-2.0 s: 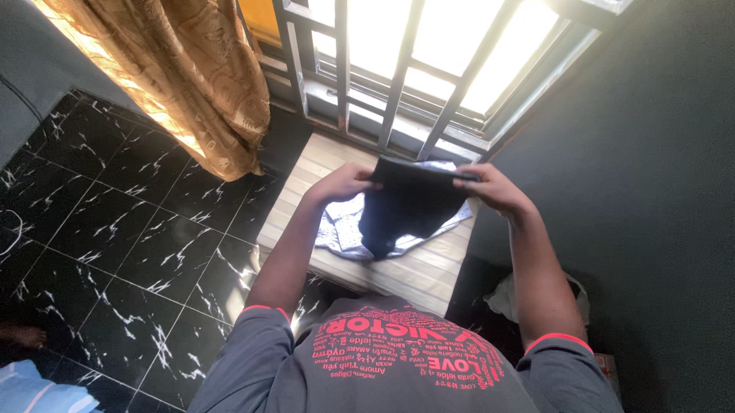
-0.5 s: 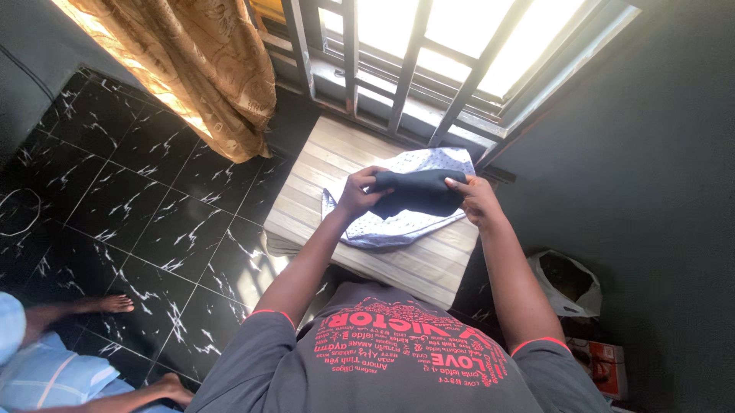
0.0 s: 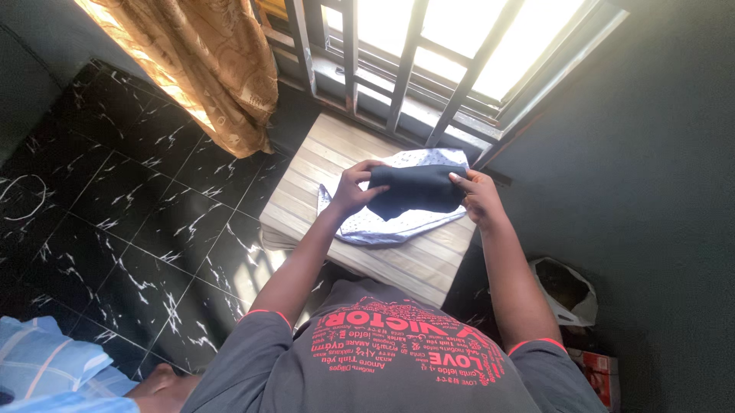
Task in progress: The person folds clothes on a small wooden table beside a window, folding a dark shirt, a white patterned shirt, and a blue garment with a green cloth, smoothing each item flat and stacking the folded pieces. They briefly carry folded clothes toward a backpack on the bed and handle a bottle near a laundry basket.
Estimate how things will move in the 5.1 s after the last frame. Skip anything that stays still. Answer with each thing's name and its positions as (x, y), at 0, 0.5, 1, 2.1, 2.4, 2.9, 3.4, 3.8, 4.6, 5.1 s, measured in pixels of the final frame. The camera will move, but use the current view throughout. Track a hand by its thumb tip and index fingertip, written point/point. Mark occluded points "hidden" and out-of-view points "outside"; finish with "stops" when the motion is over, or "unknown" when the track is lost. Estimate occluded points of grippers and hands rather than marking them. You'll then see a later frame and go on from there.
black underwear garment: (416, 190) (399, 188) (412, 218) (396, 225) (397, 223) (396, 214) (404, 196) (397, 209) (399, 208) (401, 204)
left hand: (387, 187)/(390, 176) (373, 192)/(380, 178) (391, 203)/(402, 198) (357, 221)/(353, 227) (364, 247)/(356, 247) (378, 248)/(378, 245) (392, 168)/(385, 146) (359, 216)/(359, 214) (353, 145)/(352, 145) (348, 138)/(347, 134)
right hand: (452, 174)/(447, 172) (414, 229)/(405, 215) (425, 208)/(420, 204) (441, 241)/(440, 241) (414, 269)/(441, 261) (426, 253)/(429, 254) (459, 178)/(472, 162) (435, 228)/(445, 222) (460, 174)/(461, 171) (482, 180)/(484, 171)

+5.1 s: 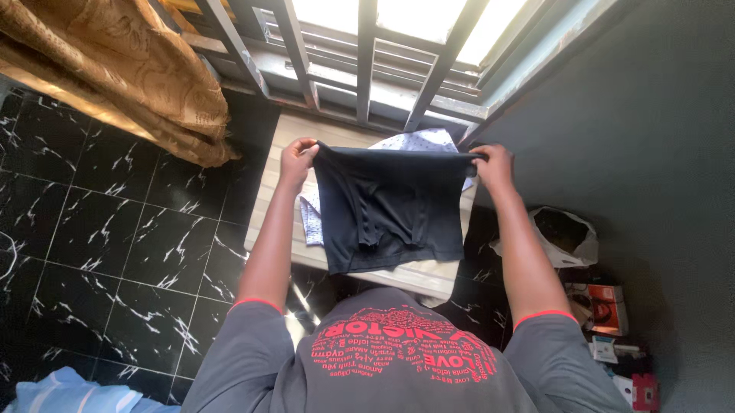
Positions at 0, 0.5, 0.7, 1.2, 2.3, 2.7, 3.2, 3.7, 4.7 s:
black underwear garment: (392, 206) (392, 197) (393, 197) (404, 222) (410, 239) (414, 222) (409, 218) (416, 215) (417, 223)
white patterned shorts: (413, 142) (413, 142) (413, 142) (413, 142) (413, 142) (413, 142) (413, 142) (413, 142) (364, 190)
left hand: (317, 147)/(316, 142) (313, 147)/(307, 137) (320, 157)/(315, 148) (357, 169)/(330, 136) (363, 285)/(376, 279) (375, 229)/(380, 220) (387, 197)/(384, 190) (396, 192)/(388, 174) (316, 204)/(290, 192)
right hand: (473, 162)/(474, 151) (474, 143)/(469, 141) (466, 150)/(457, 144) (426, 179)/(417, 165) (442, 302)/(422, 291) (447, 248)/(444, 237) (432, 198)/(437, 200) (453, 186)/(461, 177) (441, 216)/(445, 209)

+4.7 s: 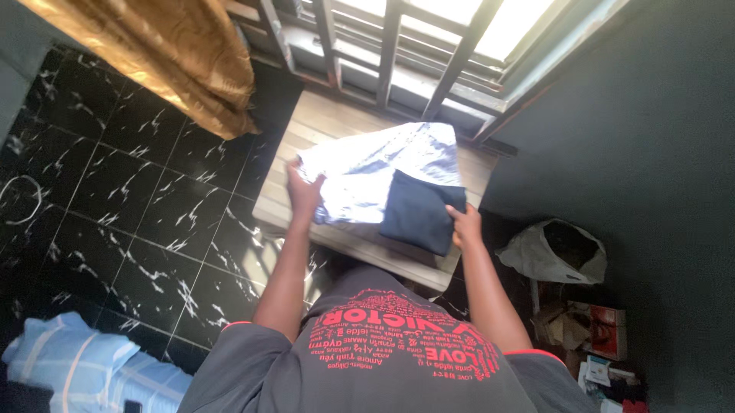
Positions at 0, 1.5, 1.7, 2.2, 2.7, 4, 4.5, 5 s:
black underwear garment: (421, 212) (431, 225) stops
white patterned shorts: (373, 172) (337, 142) (352, 141) (359, 152) (359, 141) (363, 177) stops
left hand: (324, 177)/(300, 163) (304, 188)/(320, 168) (290, 192)/(223, 138) (312, 139)/(307, 121) (300, 196)/(312, 188) (307, 163)/(312, 150) (311, 146)/(303, 136) (335, 164)/(325, 140)
right hand: (446, 207)/(450, 201) (319, 185)/(309, 139) (350, 177)/(327, 147) (388, 103)/(376, 91) (398, 221)/(388, 201) (386, 155)/(381, 133) (371, 137)/(383, 117) (364, 158)/(380, 136)

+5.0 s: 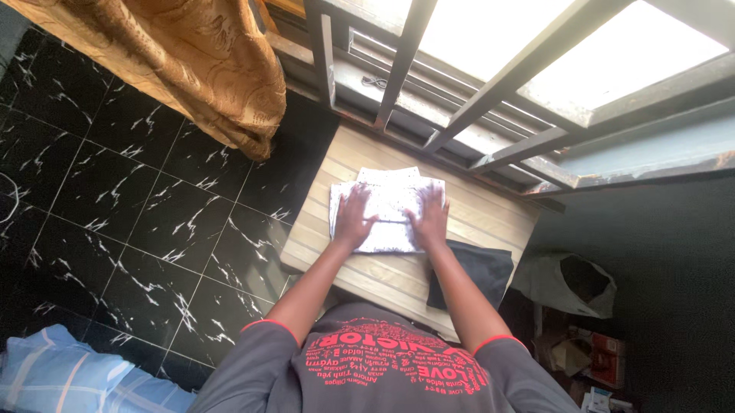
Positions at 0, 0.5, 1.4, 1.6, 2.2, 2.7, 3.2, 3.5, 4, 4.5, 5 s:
white patterned shorts: (388, 211) (388, 213) (383, 226) (380, 225) (360, 225) (349, 222) (347, 223) (351, 220) stops
left hand: (377, 218)/(367, 191) (353, 211)/(346, 208) (387, 230)/(375, 200) (389, 227)/(378, 200) (374, 215)/(371, 190) (334, 210)/(328, 196) (336, 217)/(329, 195) (361, 220)/(359, 194) (367, 224)/(360, 192) (372, 232)/(366, 199) (350, 231)/(323, 213)
right hand: (407, 211)/(426, 188) (421, 202)/(425, 194) (425, 214)/(425, 207) (423, 217)/(424, 207) (397, 218)/(387, 200) (342, 229)/(346, 207) (351, 229)/(364, 202) (350, 249)/(366, 223) (387, 276)/(405, 249) (483, 288)/(512, 291) (474, 288)/(497, 291)

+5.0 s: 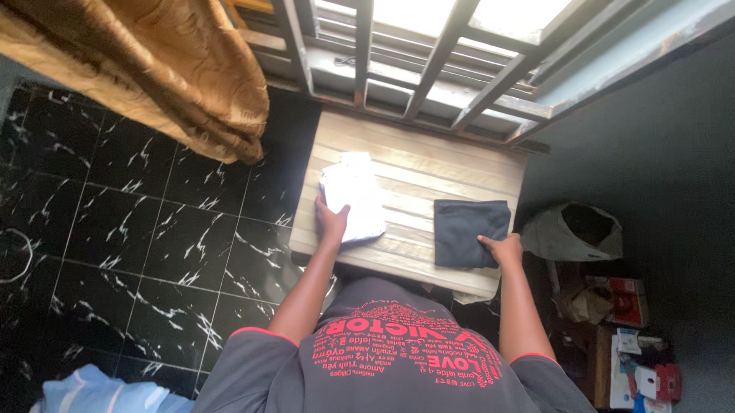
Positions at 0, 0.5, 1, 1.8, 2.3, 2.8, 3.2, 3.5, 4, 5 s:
black underwear garment: (471, 233) (460, 229) (364, 214) (383, 244) (380, 337) outside outside outside outside outside
white patterned shorts: (354, 198) (357, 200) (356, 179) (361, 203) (334, 318) outside outside outside outside outside
left hand: (350, 207)/(321, 195) (351, 206)/(347, 195) (327, 212)/(355, 204) (365, 260)/(375, 246) (378, 373)/(378, 345) outside outside outside outside outside
right hand: (477, 237)/(500, 237) (468, 229)/(469, 217) (379, 210)/(380, 199) (397, 233)/(378, 233) (384, 324)/(369, 327) outside outside outside outside outside

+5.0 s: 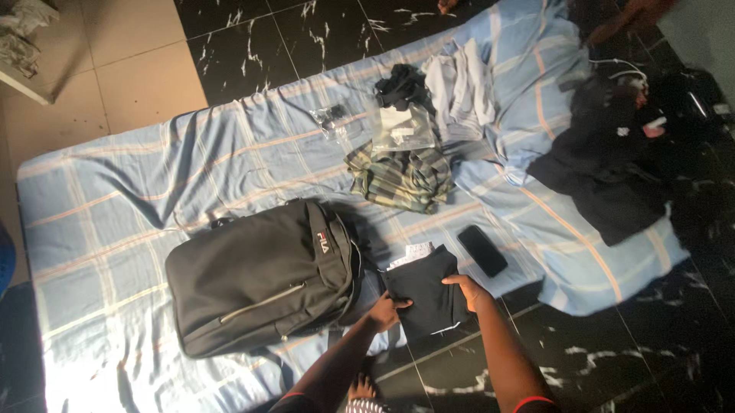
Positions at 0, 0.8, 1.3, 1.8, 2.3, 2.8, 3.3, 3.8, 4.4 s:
black underwear garment: (426, 293) (416, 277) (411, 272) stops
white patterned shorts: (413, 254) (404, 246) stops
left hand: (412, 300)/(413, 285) (392, 282)/(392, 274) (233, 341)/(270, 327) outside unknown
right hand: (442, 278)/(434, 280) (428, 263)/(442, 258) (437, 341)/(455, 319) outside outside unknown

